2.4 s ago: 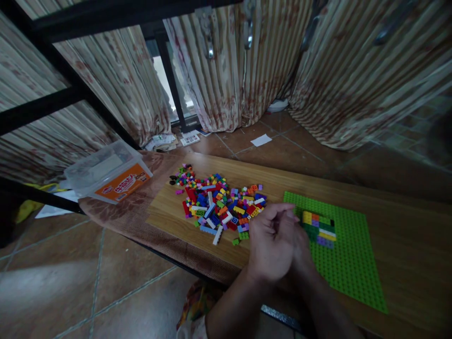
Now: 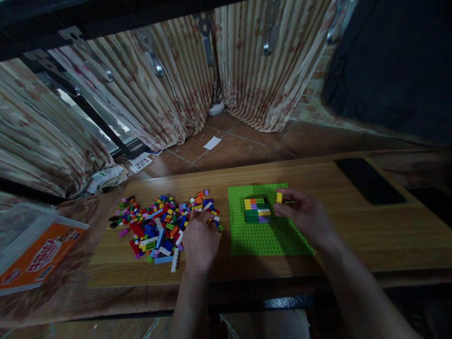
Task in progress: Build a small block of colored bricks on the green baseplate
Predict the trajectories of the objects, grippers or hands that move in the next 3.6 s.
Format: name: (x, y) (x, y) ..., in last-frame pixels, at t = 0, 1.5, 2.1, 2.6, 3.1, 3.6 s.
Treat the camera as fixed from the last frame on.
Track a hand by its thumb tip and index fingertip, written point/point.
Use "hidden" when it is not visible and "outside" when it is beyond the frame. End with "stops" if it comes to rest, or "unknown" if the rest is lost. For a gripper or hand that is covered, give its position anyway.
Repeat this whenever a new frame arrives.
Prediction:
yellow brick: (279, 197) (252, 221) stops
left hand: (209, 223)/(215, 218) (248, 223)/(251, 222) (248, 222)/(253, 219) (244, 222)/(248, 218) (246, 219)/(249, 217) (247, 219)/(249, 219)
right hand: (272, 204)/(275, 192) (257, 221)/(254, 222) (257, 220)/(255, 222) (255, 218)/(253, 220) (265, 209)/(266, 208) (258, 213)/(265, 204)

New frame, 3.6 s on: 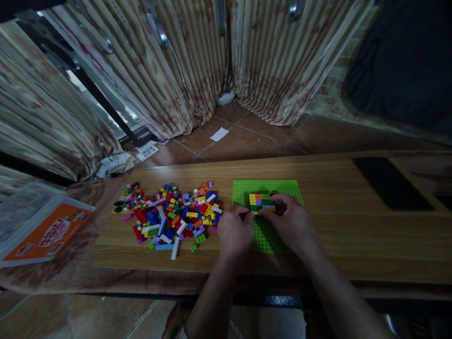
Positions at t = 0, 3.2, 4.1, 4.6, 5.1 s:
left hand: (250, 214)/(252, 214) (225, 204)/(235, 204) (248, 214)/(249, 207) (248, 216)/(251, 209) (249, 212)/(253, 215)
right hand: (262, 208)/(270, 200) (230, 208)/(230, 207) (261, 215)/(256, 217) (260, 214)/(260, 217) (260, 213)/(260, 216)

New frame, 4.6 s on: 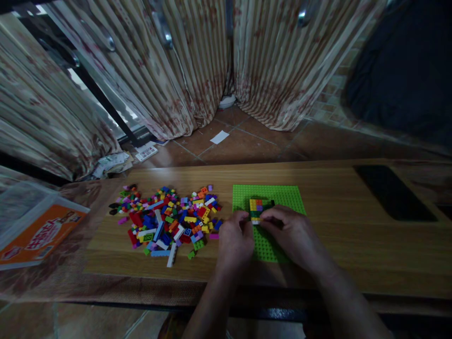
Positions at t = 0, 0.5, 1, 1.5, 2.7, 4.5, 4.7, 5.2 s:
left hand: (249, 223)/(251, 215) (250, 219)/(254, 221) (249, 217)/(253, 224) (256, 220)/(252, 218) (244, 222)/(262, 220) (237, 223)/(248, 227) unknown
right hand: (261, 221)/(261, 224) (261, 220)/(261, 223) (265, 216)/(266, 217) (273, 209)/(273, 208) unknown

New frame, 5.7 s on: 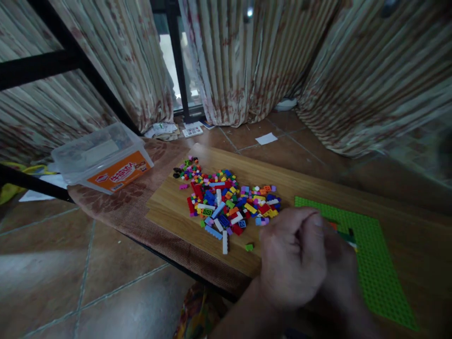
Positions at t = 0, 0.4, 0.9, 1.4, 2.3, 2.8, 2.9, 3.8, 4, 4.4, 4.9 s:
orange brick: (315, 230) (383, 235) (351, 249) stops
left hand: (317, 221)/(330, 225) (321, 240)/(321, 233) (327, 247)/(323, 234) (328, 248)/(323, 234) (342, 258)/(344, 249) (346, 265)/(347, 251) (346, 265)/(346, 251) (423, 292)/(438, 281) (379, 257)/(391, 246) (314, 213)/(314, 206) (321, 216)/(318, 211)
right hand: (300, 229)/(294, 224) (387, 240)/(382, 233) (355, 251)/(343, 245) (350, 252)/(341, 245) (362, 242)/(356, 240) (347, 243)/(348, 239) (346, 243)/(347, 239) (364, 248)/(353, 244) unknown

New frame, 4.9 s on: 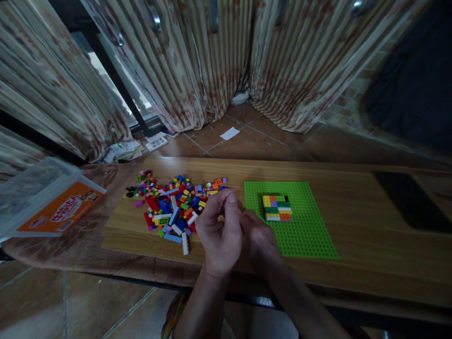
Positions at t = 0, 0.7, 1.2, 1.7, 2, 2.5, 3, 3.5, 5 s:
small lime green brick: hidden (269, 208) (279, 217) (307, 210) (294, 217) (293, 216) (292, 216) (292, 216) (291, 225)
left hand: (234, 199)/(236, 195) (273, 211)/(272, 211) (282, 211)/(282, 224) (271, 209)/(272, 210) (271, 214)/(267, 207) (272, 216)/(268, 208) (272, 217)/(268, 209) (273, 218)/(271, 213) (238, 210)/(242, 198)
right hand: (238, 225)/(234, 227) (273, 216)/(270, 212) (283, 224)/(278, 215) (306, 216)/(303, 209) (298, 220)/(292, 215) (294, 217)/(290, 213) (295, 215)/(291, 214) (293, 215)/(292, 216) (295, 211)/(292, 211)

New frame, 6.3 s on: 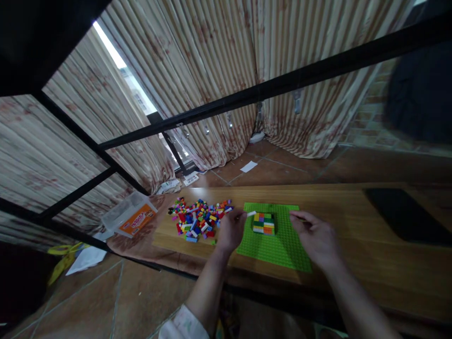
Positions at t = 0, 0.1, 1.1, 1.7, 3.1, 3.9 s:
long white brick: (251, 214) (259, 213) (265, 214) (260, 217) stops
left hand: (244, 215)/(248, 220) (251, 211)/(255, 217) (259, 211)/(264, 215) (251, 216)/(257, 223) stops
right hand: (292, 216)/(289, 215) (293, 215)/(289, 214) (268, 210)/(265, 214) (264, 214)/(262, 217) stops

